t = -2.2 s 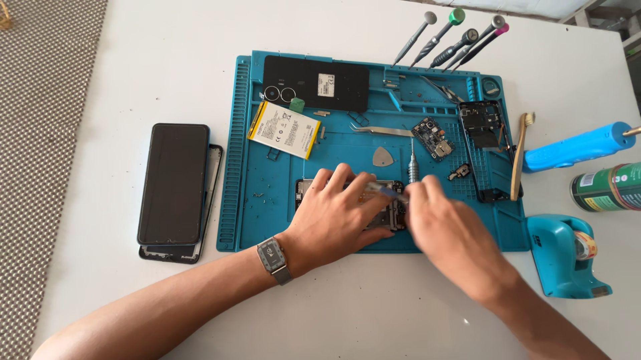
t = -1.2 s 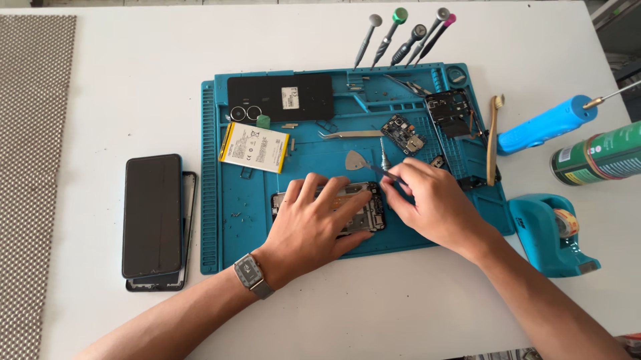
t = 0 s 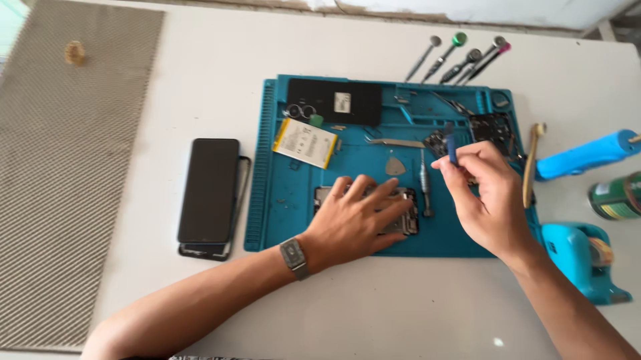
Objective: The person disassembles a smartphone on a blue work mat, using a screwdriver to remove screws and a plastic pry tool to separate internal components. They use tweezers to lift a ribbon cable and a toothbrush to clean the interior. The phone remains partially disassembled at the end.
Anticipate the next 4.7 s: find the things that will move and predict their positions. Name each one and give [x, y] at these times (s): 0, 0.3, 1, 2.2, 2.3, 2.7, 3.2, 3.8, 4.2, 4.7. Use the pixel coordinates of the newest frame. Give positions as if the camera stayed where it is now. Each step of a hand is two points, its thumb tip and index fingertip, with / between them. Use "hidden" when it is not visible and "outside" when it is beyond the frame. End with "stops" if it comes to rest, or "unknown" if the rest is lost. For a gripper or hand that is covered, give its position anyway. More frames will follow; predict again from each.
blue pry tool: [451, 148] [487, 189] [430, 275] [475, 219] [473, 219] [467, 234] [434, 250] [481, 195] [479, 192] [475, 208]
right hand: [447, 167]/[442, 166] [463, 190]/[460, 187] [420, 271]/[420, 250] [464, 208]/[458, 206] [463, 210]/[457, 207] [453, 220]/[452, 216] [425, 231]/[429, 225] [482, 188]/[462, 193] [482, 188]/[461, 191] [466, 202]/[459, 199]

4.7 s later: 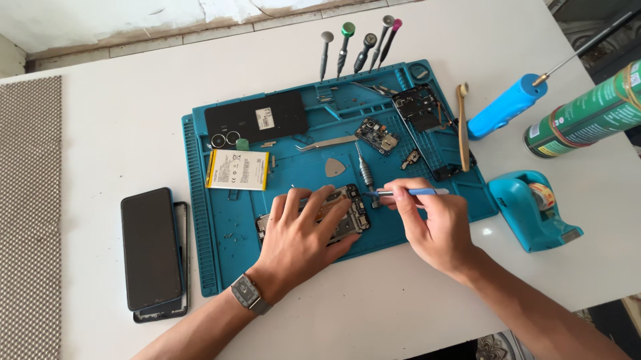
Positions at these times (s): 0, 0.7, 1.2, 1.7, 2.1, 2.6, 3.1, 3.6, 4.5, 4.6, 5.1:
blue pry tool: [407, 193] [379, 227] [411, 181] [408, 184] [397, 201] [391, 209] [361, 247] [354, 247] [415, 228] stops
right hand: [396, 189]/[391, 187] [365, 218]/[370, 207] [400, 179]/[392, 181] [398, 184]/[392, 184] [385, 201]/[380, 189] [379, 212]/[377, 193] [349, 250]/[356, 222] [345, 255]/[349, 228] [401, 221]/[409, 219] stops

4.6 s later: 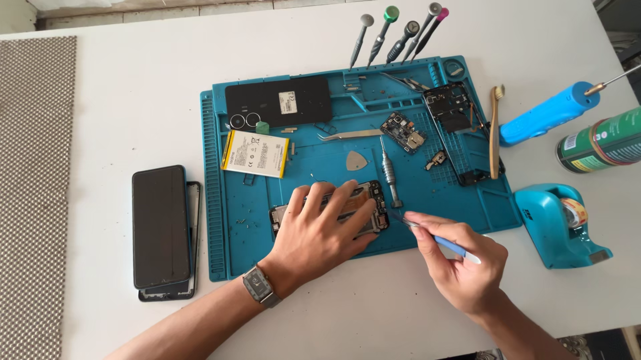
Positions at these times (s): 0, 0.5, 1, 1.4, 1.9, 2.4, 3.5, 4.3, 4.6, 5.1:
blue pry tool: [435, 237] [433, 237] [414, 267] [425, 255] [424, 258] [444, 212] [460, 181] [423, 213] [420, 214] [379, 244]
right hand: [419, 229]/[428, 226] [417, 230]/[426, 227] [392, 242]/[402, 233] [399, 233]/[409, 227] [403, 232]/[409, 227] [431, 207]/[435, 209] [453, 175]/[452, 173] [409, 205]/[417, 199] [407, 204]/[415, 198] [372, 230]/[375, 227]

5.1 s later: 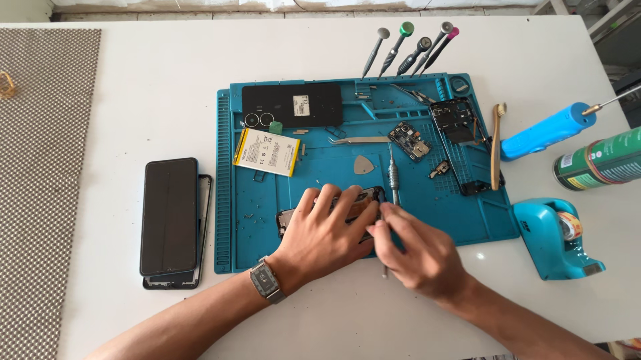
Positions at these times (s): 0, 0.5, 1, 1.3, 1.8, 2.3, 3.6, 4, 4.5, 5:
opened phone chassis with orange ribbon cables: [334, 220] [335, 220] [338, 219] [353, 224] [364, 233] [367, 247] [389, 280] [381, 275] [376, 269] [375, 271]
blue pry tool: [384, 240] [440, 168] [454, 184] [449, 196] [450, 259] [454, 288] [469, 234] [451, 233] [481, 229] [466, 245]
left hand: [373, 240]/[371, 205] [376, 242]/[371, 206] [378, 243]/[375, 206] [392, 249]/[384, 206] [397, 265]/[385, 210] [398, 284]/[384, 231] [380, 229]/[398, 234] [343, 218]/[417, 251] [346, 227]/[407, 247] [352, 224]/[405, 248]
right hand: [377, 227]/[380, 223] [438, 162]/[434, 165] [453, 180]/[447, 175] [427, 198]/[418, 196] [409, 257]/[422, 254] [408, 279]/[423, 266] [436, 233]/[432, 247] [421, 235]/[413, 245] [533, 266]/[495, 217] [500, 270]/[478, 241]

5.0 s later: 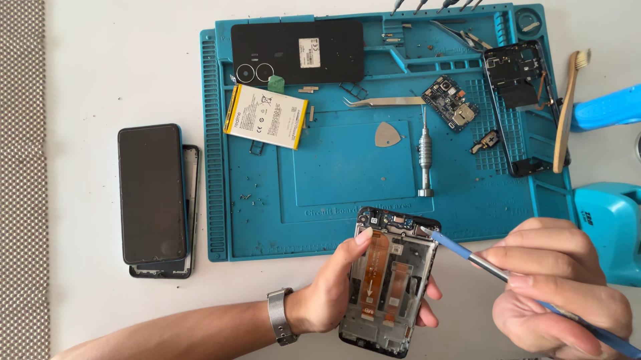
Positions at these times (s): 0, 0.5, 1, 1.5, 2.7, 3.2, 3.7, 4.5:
opened phone chassis with orange ribbon cables: [390, 282] [390, 281] [387, 279] [386, 276] [378, 285] [374, 290] [375, 296] [371, 304]
blue pry tool: [521, 284] [509, 279] [497, 273] [504, 267] [460, 170] [449, 180] [449, 180] [460, 154]
left hand: [365, 224]/[429, 252] [368, 228]/[425, 255] [367, 235]/[421, 259] [360, 225]/[421, 249] [356, 235]/[415, 271] [349, 238]/[410, 277] [353, 245]/[411, 269] [355, 252]/[413, 276]
right hand: [570, 332]/[537, 273] [530, 312]/[503, 260] [492, 288]/[491, 259] [496, 269]/[490, 250] [484, 195]/[444, 175] [592, 130]/[568, 124] [528, 156]/[512, 141] [469, 186]/[482, 185]

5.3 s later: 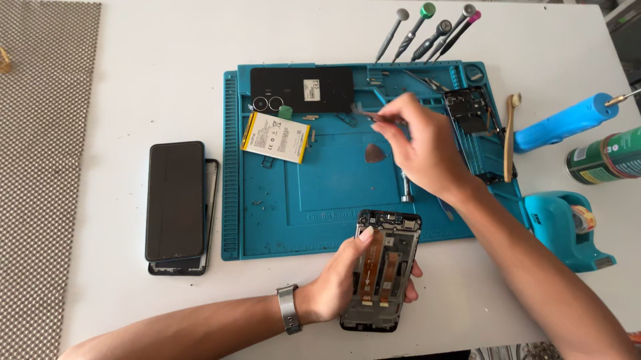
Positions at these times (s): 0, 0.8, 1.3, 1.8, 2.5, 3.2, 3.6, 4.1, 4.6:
opened phone chassis with orange ribbon cables: [381, 270] [384, 262] [388, 258] [388, 258] stops
curved metal tweezers: [381, 117] [463, 220] [438, 238] [437, 236] [442, 217] [438, 203] [437, 205] [442, 208] [446, 214]
left hand: [368, 225]/[409, 258] [368, 216]/[410, 243] [372, 222]/[413, 253] [374, 225]/[410, 249] [376, 219]/[411, 257] [375, 219]/[411, 252] [376, 220]/[414, 249] [377, 221]/[414, 248] [378, 221]/[414, 254]
right hand: [373, 127]/[384, 121] [456, 229]/[460, 205] [446, 245]/[446, 221] [446, 249]/[446, 224] [451, 222]/[444, 204] [440, 198]/[437, 191] [440, 198]/[436, 191] [450, 207]/[444, 196] [449, 212]/[446, 196]

